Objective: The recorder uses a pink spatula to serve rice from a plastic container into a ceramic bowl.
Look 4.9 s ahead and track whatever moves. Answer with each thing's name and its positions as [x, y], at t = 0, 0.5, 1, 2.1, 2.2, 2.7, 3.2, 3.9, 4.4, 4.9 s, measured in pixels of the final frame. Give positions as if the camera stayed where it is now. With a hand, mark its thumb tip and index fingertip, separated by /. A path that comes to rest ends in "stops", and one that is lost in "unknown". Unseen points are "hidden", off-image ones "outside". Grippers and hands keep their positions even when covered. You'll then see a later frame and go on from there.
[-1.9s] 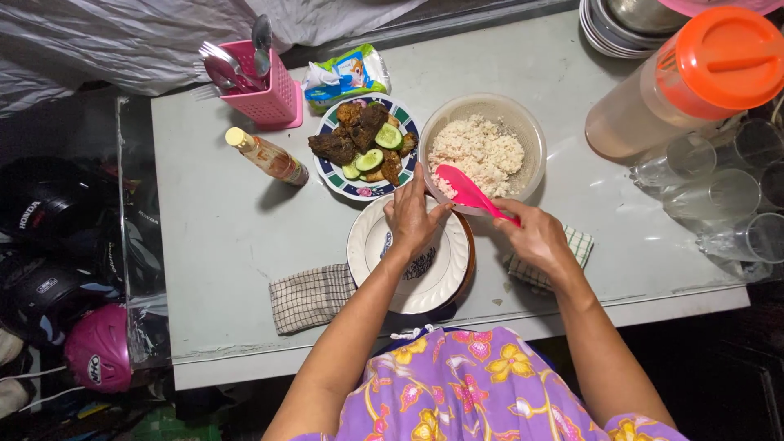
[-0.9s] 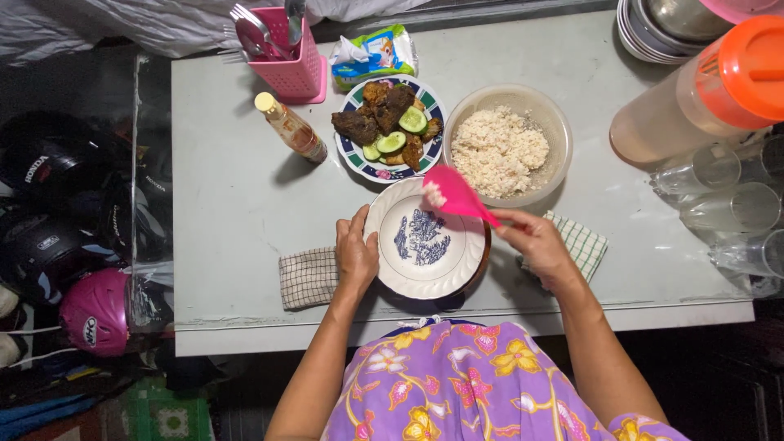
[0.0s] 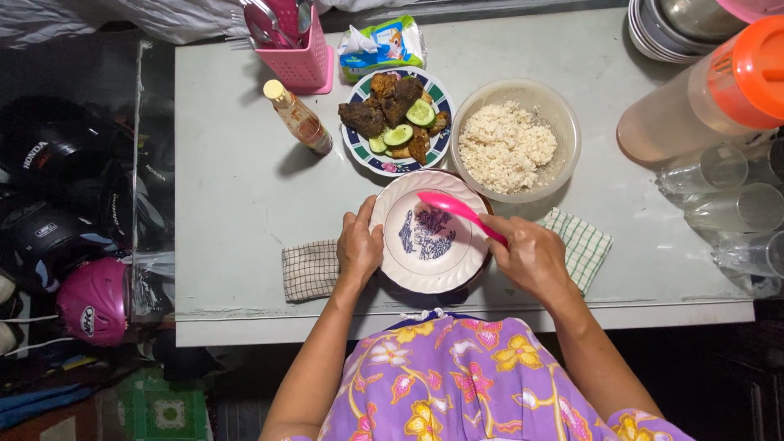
pink rice spatula: [457, 208] [505, 147] [486, 165] [461, 206] [457, 207] [451, 212] [501, 138] [493, 169] [487, 151] [492, 156]
right hand: [492, 240]/[484, 217] [526, 182]/[530, 160] [506, 194]/[510, 180] [490, 237]/[488, 214] [486, 237]/[481, 215] [483, 240]/[478, 218] [519, 171]/[525, 149] [521, 200]/[518, 188] [501, 180]/[505, 169] [524, 195]/[518, 186]

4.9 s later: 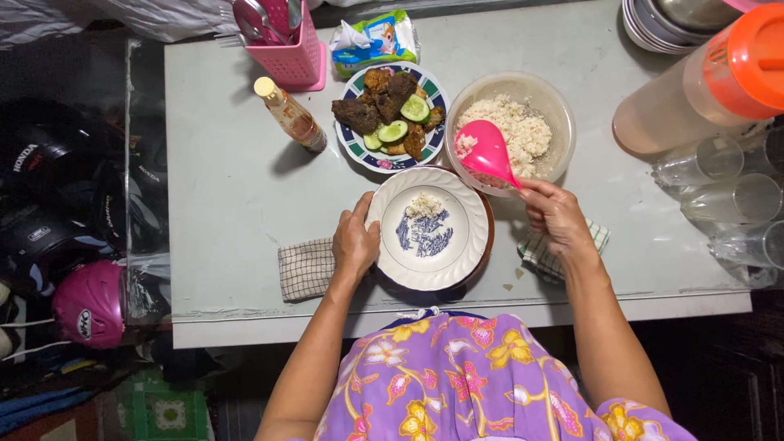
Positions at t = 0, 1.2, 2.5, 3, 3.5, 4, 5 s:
pink rice spatula: [489, 153] [481, 181] [487, 156] [493, 163] [483, 154] [458, 201] [453, 219]
right hand: [522, 192]/[515, 183] [511, 213]/[512, 191] [506, 183]/[515, 170] [515, 189]/[522, 176] [503, 186]/[497, 185] [495, 228]/[487, 215] [486, 243]/[484, 225]

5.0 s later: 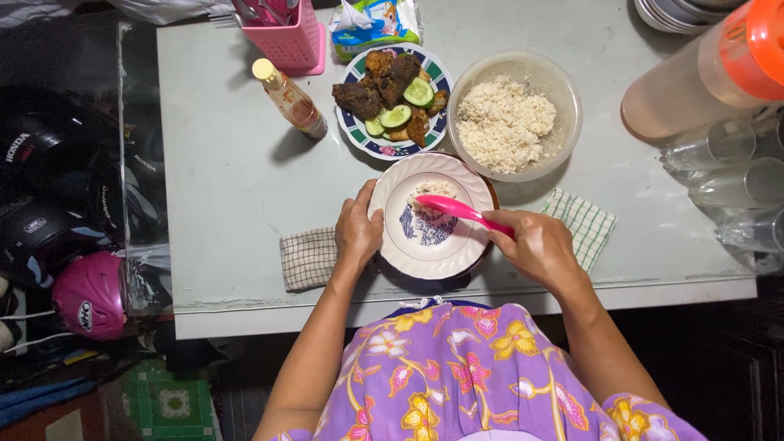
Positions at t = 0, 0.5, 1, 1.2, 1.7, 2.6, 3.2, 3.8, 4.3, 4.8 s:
pink rice spatula: [456, 209] [501, 126] [493, 143] [495, 147] [483, 169] [459, 196] [462, 195] [446, 200] [430, 212] [501, 131]
right hand: [489, 233]/[488, 215] [523, 156]/[530, 139] [520, 172]/[521, 167] [524, 178]/[520, 173] [529, 199]/[522, 187] [493, 225]/[489, 203] [495, 223]/[491, 204] [481, 227]/[475, 207] [464, 234]/[458, 218] [523, 158]/[529, 142]

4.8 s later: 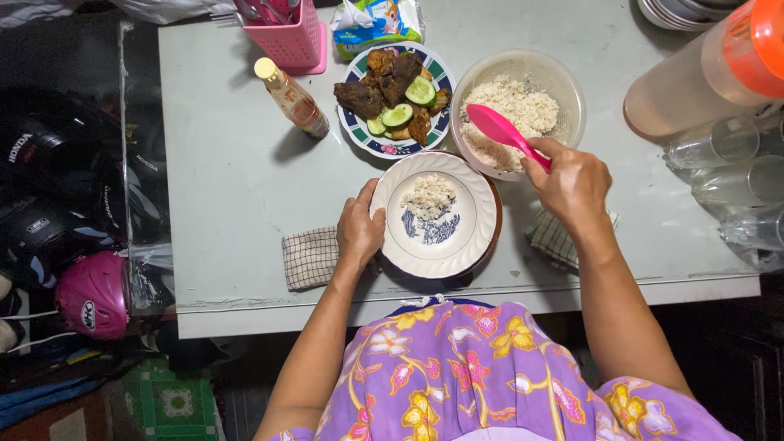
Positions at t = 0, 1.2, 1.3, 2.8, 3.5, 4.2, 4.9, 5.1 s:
pink rice spatula: [502, 130] [502, 141] [503, 141] [437, 207] [420, 206] [450, 195] [457, 186] [446, 190]
right hand: [524, 157]/[530, 141] [534, 176]/[529, 172] [539, 176]/[534, 170] [474, 228]/[459, 209] [446, 244]/[442, 213] [483, 226]/[475, 205] [488, 218]/[481, 194] [478, 216]/[472, 194]

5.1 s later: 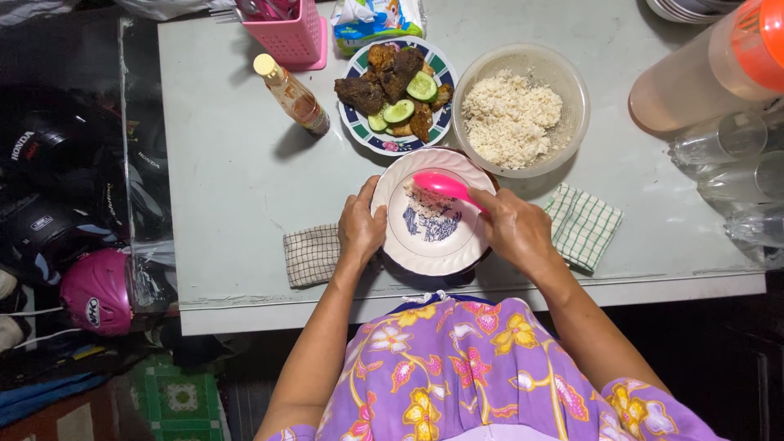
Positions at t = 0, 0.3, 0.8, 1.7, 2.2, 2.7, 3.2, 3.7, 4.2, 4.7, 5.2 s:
pink rice spatula: [446, 187] [434, 190] [431, 197] [468, 186] [456, 190] [447, 191] [464, 207] [457, 225] [438, 217] [434, 204] [428, 197]
right hand: [479, 214]/[472, 192] [480, 213]/[457, 188] [468, 224]/[453, 200] [494, 226]/[490, 195] [493, 225]/[481, 199] [486, 222]/[473, 198] [501, 231]/[489, 206] [506, 237]/[484, 224] [477, 241]/[461, 220] [468, 235]/[455, 211] [468, 226]/[453, 202]

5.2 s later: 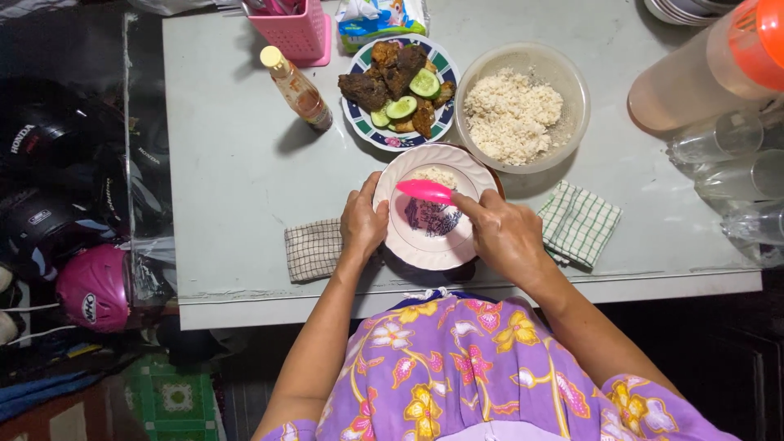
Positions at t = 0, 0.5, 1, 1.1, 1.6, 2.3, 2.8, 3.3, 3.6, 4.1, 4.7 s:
pink rice spatula: [430, 192] [447, 183] [447, 189] [441, 194] [453, 204] [449, 182] [453, 167] [499, 107] [497, 133] [495, 133] [459, 191]
right hand: [470, 222]/[455, 197] [498, 201]/[469, 187] [492, 216]/[476, 194] [482, 220]/[465, 200] [493, 234]/[479, 213] [486, 217]/[474, 193] [491, 202]/[476, 180] [519, 138]/[519, 118] [521, 157]/[519, 142] [540, 171]/[528, 153] [489, 221]/[482, 197]

